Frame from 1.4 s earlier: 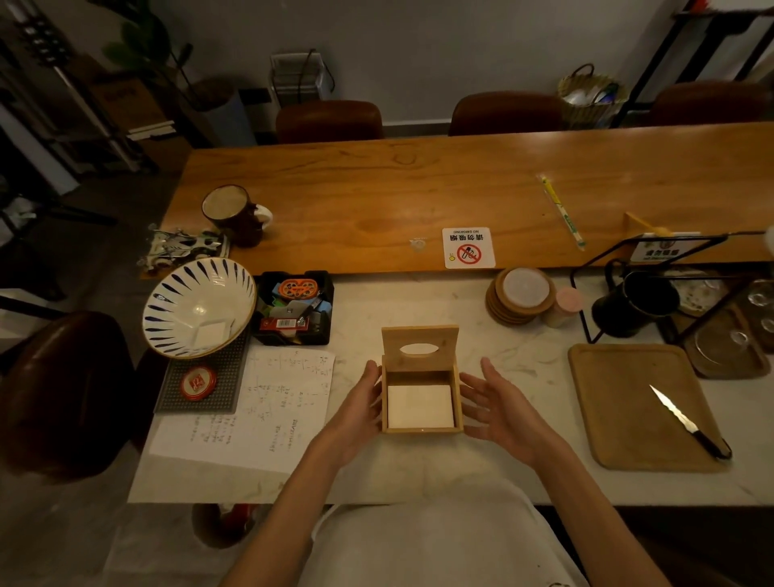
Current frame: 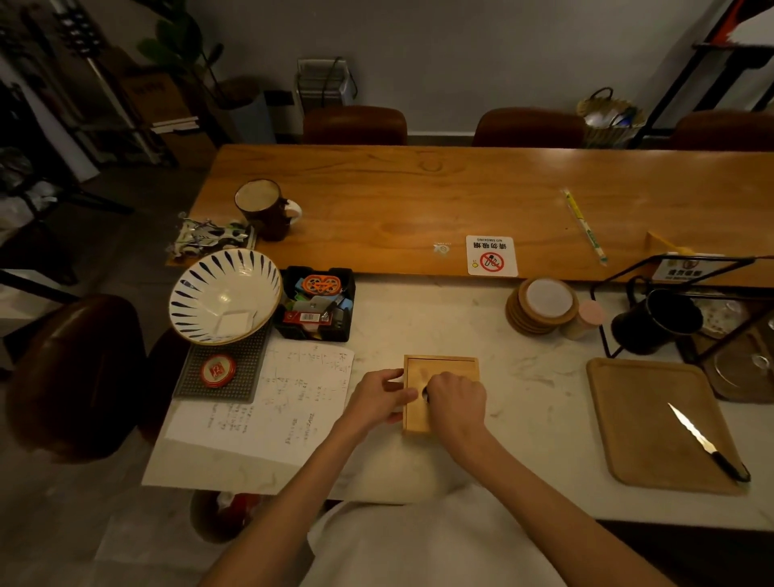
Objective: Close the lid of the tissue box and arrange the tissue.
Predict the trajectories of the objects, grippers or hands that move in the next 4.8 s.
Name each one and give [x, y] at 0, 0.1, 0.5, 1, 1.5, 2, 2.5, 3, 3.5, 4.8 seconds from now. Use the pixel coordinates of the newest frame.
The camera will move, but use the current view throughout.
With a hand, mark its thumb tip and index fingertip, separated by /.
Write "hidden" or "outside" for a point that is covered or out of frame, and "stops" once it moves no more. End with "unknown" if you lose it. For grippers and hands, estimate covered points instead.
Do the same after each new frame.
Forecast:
white tissue: hidden hidden [428, 394] [439, 396] [443, 398] [438, 394] [433, 393] [443, 390] stops
left hand: [417, 393]/[409, 372] [417, 392]/[408, 371] [416, 391]/[393, 366] [420, 392]/[414, 348] [435, 392]/[439, 387] [427, 385]/[430, 383] [421, 383]/[441, 378] [434, 383]/[437, 379] [432, 384]/[429, 385] [429, 384]/[430, 382]
right hand: [439, 385]/[435, 391] [439, 383]/[435, 387] [438, 383]/[441, 390] [455, 401]/[455, 399] [453, 411]/[459, 407] [445, 397]/[453, 393] [436, 394]/[437, 385] [455, 392]/[456, 384] [458, 390]/[463, 387] [463, 393]/[466, 390]

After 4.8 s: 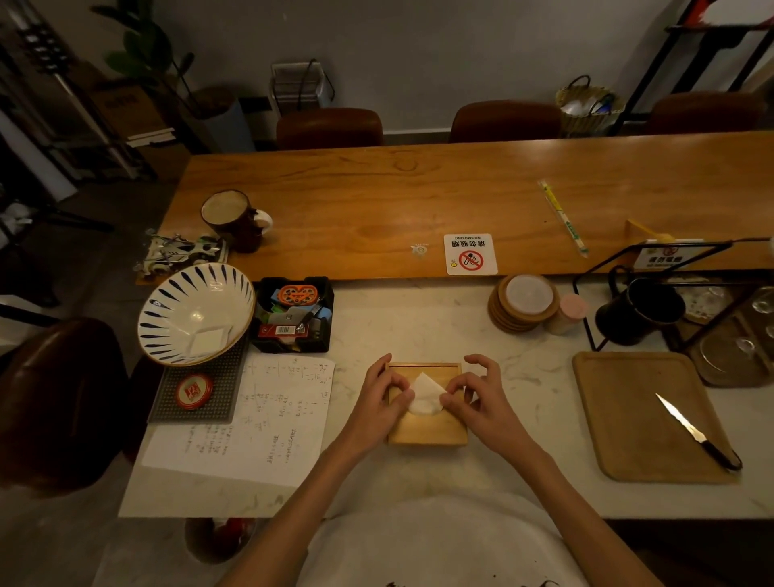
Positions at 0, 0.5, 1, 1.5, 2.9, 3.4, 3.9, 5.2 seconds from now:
wooden tissue box: [427, 404] [427, 404] [427, 404] [426, 405] [415, 324] [414, 302] stops
white tissue: [426, 395] [426, 393] [425, 395] [425, 395] [414, 311] [413, 288] stops
left hand: [410, 392]/[410, 389] [404, 388]/[410, 392] [391, 374]/[386, 362] [394, 395]/[380, 370] [405, 345]/[388, 306] [406, 321]/[386, 286] [415, 346]/[394, 308] [405, 323]/[391, 300]
right hand: [444, 399]/[448, 395] [447, 395]/[448, 396] [490, 365]/[460, 366] [472, 379]/[444, 373] [425, 335]/[438, 303] [424, 312]/[436, 282] [423, 332]/[441, 300] [449, 296]/[441, 305]

